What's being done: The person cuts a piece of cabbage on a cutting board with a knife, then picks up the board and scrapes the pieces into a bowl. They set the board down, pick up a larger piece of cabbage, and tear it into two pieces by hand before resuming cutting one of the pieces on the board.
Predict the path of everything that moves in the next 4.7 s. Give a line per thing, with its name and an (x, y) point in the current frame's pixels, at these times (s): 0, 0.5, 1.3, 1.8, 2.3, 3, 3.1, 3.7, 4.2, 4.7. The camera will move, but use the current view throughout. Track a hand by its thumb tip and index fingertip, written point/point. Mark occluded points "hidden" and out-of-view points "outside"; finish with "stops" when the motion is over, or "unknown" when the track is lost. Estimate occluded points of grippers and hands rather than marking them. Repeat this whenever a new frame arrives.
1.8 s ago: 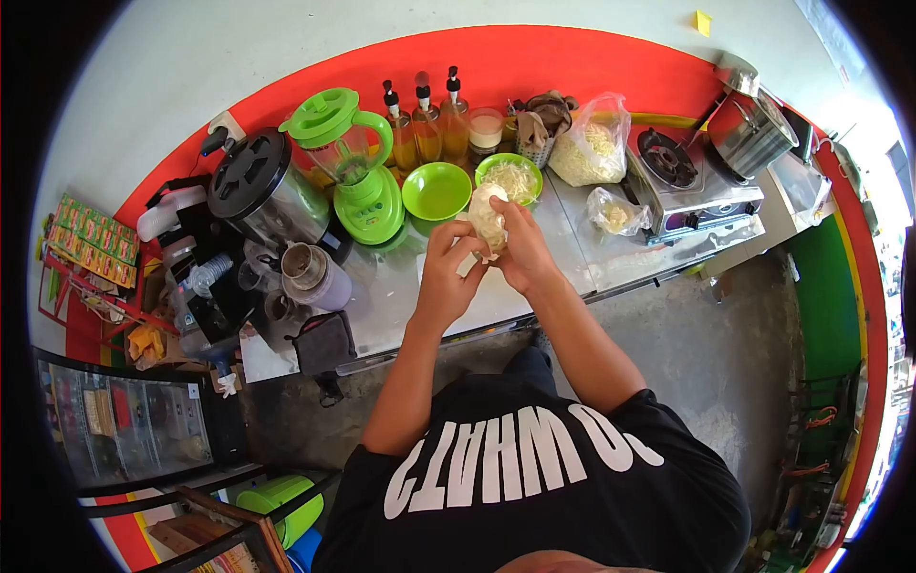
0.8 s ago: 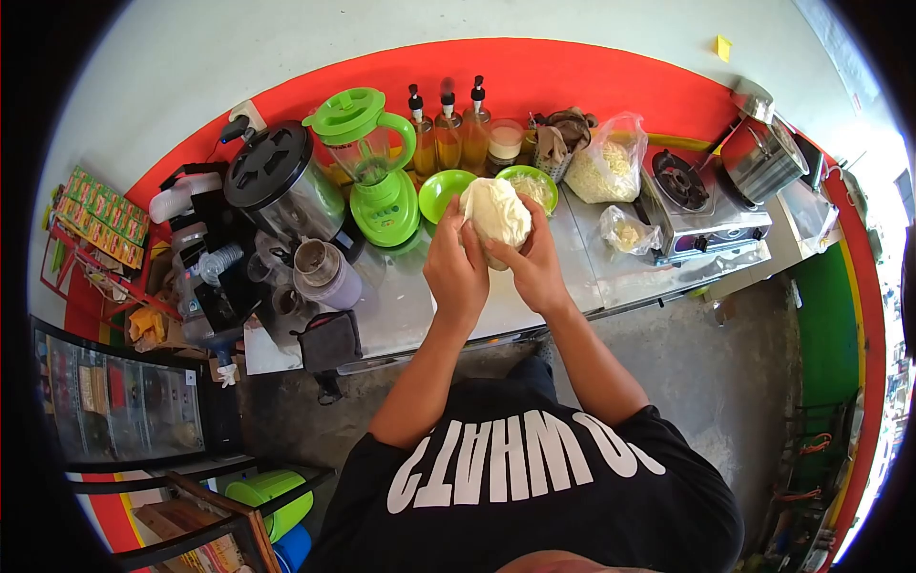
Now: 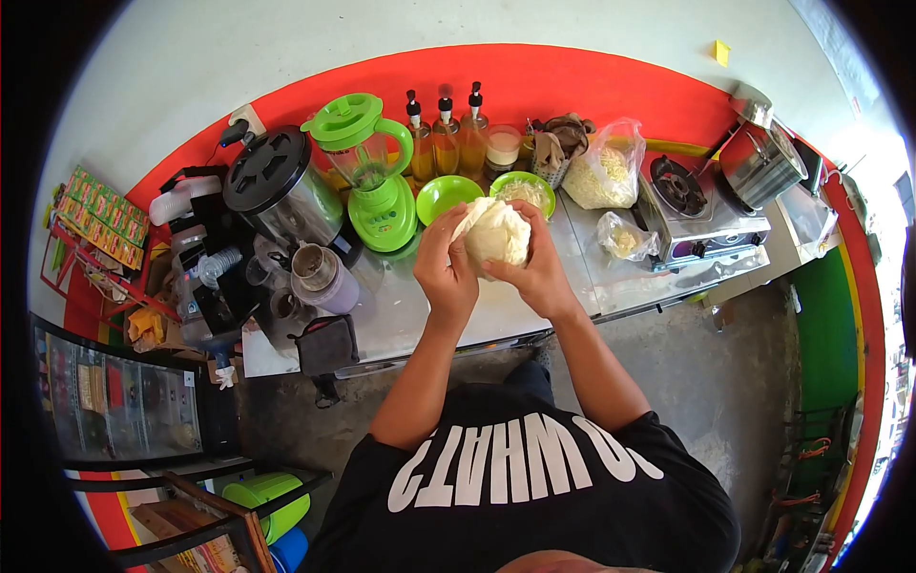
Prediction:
pale cabbage head: (495, 236) (494, 251) (505, 255) (500, 255) (488, 255) (497, 268) (498, 270) (476, 280) (452, 283) (425, 285)
large cabbage leaf: hidden hidden (460, 230) (450, 230) (455, 237) (460, 238) (459, 239) (418, 250) (401, 274) (365, 312)
left hand: (461, 228)/(464, 210) (484, 252)/(449, 248) (475, 232)/(473, 221) (466, 234)/(472, 234) (467, 245)/(468, 236) (484, 254)/(482, 241) (485, 257)/(483, 242) (443, 263)/(434, 244) (426, 279)/(420, 267) (380, 308)/(372, 304)
right hand: (489, 266)/(508, 204) (494, 285)/(500, 217) (526, 276)/(514, 218) (525, 255)/(507, 221) (494, 236)/(500, 226) (512, 241)/(487, 233) (514, 245)/(487, 237) (482, 248)/(463, 254) (448, 250)/(448, 250) (407, 282)/(428, 258)

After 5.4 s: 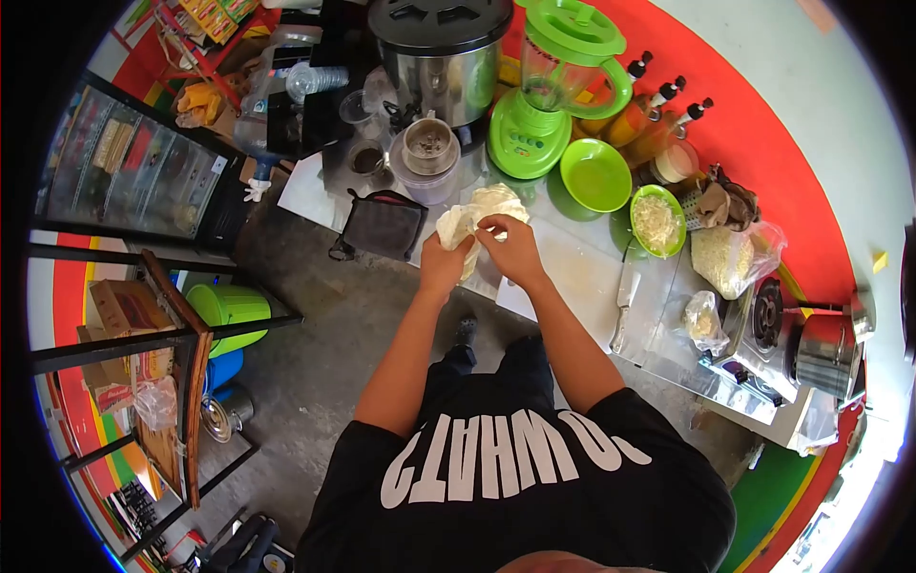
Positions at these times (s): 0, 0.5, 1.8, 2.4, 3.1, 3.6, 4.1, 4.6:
large cabbage leaf: (458, 229) (524, 252) (494, 259) stops
small cabbage piece: hidden (561, 272) (578, 283) stops
steel kitchen knife: (625, 301) (625, 301) (607, 294) (588, 301) (585, 296) stops
left hand: (473, 237)/(466, 227) (526, 264)/(518, 247) (579, 292)/(583, 289) stops
right hand: (480, 232)/(485, 223) (562, 270)/(563, 266) (594, 335)/(606, 322) (573, 335)/(584, 336) (568, 327)/(578, 332) (566, 331)/(575, 336) (562, 328)/(571, 333) (564, 324)/(574, 327)

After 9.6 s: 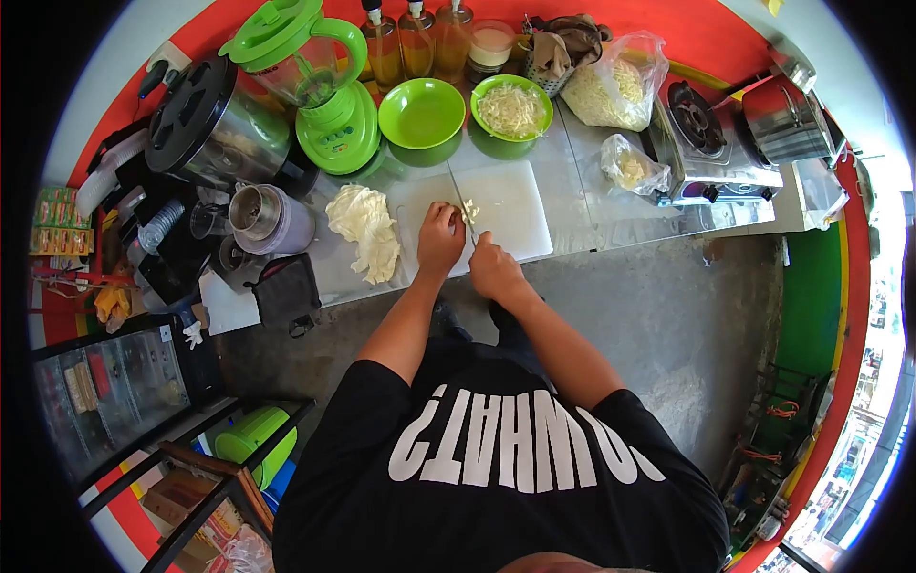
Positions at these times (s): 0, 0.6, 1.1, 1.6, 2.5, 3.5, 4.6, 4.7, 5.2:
left hand: (459, 217)/(458, 212) (458, 220)/(459, 214) (457, 220)/(455, 216) (457, 220)/(456, 216) (454, 222)/(455, 217) (453, 222)/(453, 217) (452, 226)/(451, 219) (450, 233)/(449, 221) (378, 252)/(349, 238)
right hand: (481, 259)/(487, 251) (484, 269)/(489, 256) (483, 270)/(488, 259) (481, 274)/(487, 262) (482, 271)/(487, 260) (483, 278)/(487, 266) (475, 267)/(482, 259) (479, 264)/(488, 257) (485, 272)/(496, 264)

